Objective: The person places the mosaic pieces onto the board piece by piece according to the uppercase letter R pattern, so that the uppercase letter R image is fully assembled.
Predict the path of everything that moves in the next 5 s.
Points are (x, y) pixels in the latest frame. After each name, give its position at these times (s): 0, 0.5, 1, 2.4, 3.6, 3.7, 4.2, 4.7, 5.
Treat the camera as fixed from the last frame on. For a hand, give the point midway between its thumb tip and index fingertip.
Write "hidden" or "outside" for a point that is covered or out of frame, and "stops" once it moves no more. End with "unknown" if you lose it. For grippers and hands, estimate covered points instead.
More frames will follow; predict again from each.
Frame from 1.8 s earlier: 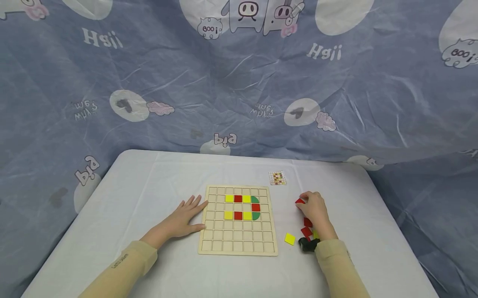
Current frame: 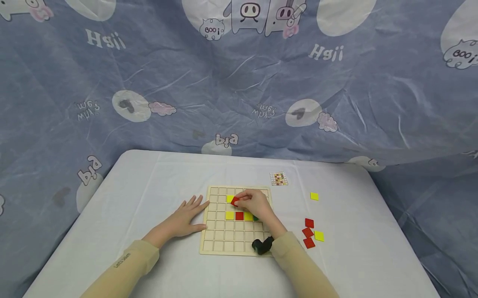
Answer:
red square tile: (309, 223) (309, 223) (309, 223) (310, 219) (272, 214) (263, 214) (233, 222) (229, 225) (229, 225)
right hand: (240, 201) (236, 205) (237, 206) (310, 221) (277, 217) (268, 217) (239, 223) (235, 225) (235, 226)

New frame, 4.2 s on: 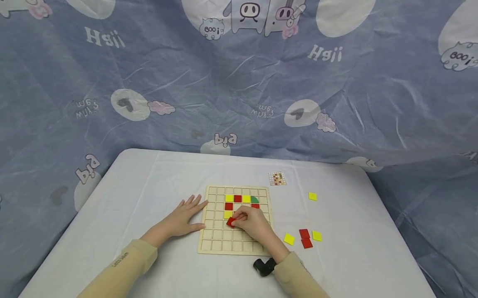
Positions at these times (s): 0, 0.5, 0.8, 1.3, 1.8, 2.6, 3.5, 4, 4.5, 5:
yellow square tile: (289, 239) (289, 239) (289, 239) (289, 239) (289, 239) (288, 237) (235, 232) (227, 233) stops
right hand: (237, 222) (233, 224) (233, 225) (258, 218) (290, 231) (291, 238) (241, 232) (233, 233) (234, 235) (254, 227)

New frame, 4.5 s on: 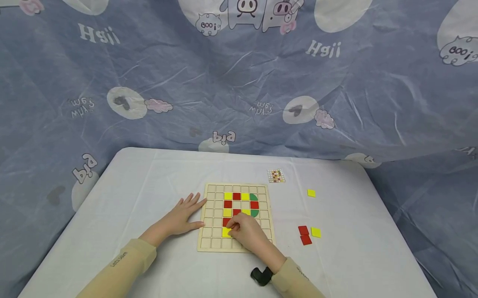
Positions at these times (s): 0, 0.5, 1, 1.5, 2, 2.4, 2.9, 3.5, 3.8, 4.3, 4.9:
red square tile: (302, 230) (302, 230) (302, 230) (302, 230) (303, 230) (304, 229) (277, 221) (232, 237) (227, 239) (226, 243) (226, 243)
right hand: (233, 233) (254, 224) (297, 221) (308, 230) (308, 232) (309, 231) (281, 224) (239, 236) (233, 239) (232, 242) (235, 237)

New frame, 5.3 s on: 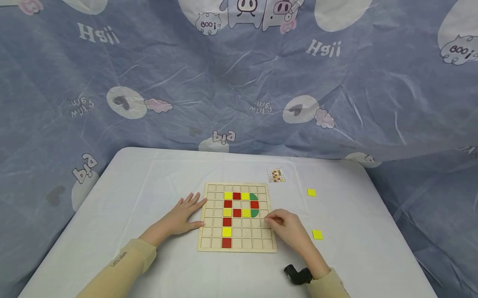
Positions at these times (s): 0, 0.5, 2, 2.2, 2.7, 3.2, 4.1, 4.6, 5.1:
yellow square tile: (317, 235) (317, 235) (289, 220) (274, 220) (246, 221) (237, 223) stops
right hand: (270, 222) (312, 226) (291, 223) (276, 223) (249, 224) (242, 222) (244, 222) (277, 223) (305, 236)

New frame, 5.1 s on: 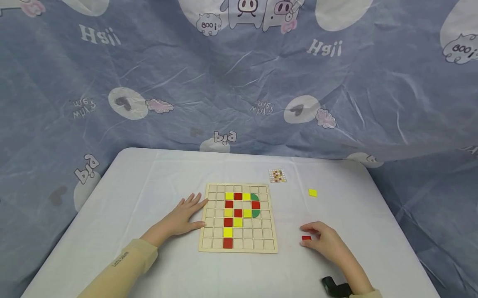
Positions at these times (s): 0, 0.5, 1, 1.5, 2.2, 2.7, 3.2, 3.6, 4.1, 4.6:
red square tile: (306, 239) (307, 239) (305, 236) (266, 225) (247, 232) stops
right hand: (306, 236) (310, 241) (304, 238) (270, 228) (253, 232) (252, 232) (271, 213) (302, 195) (317, 190) (316, 197)

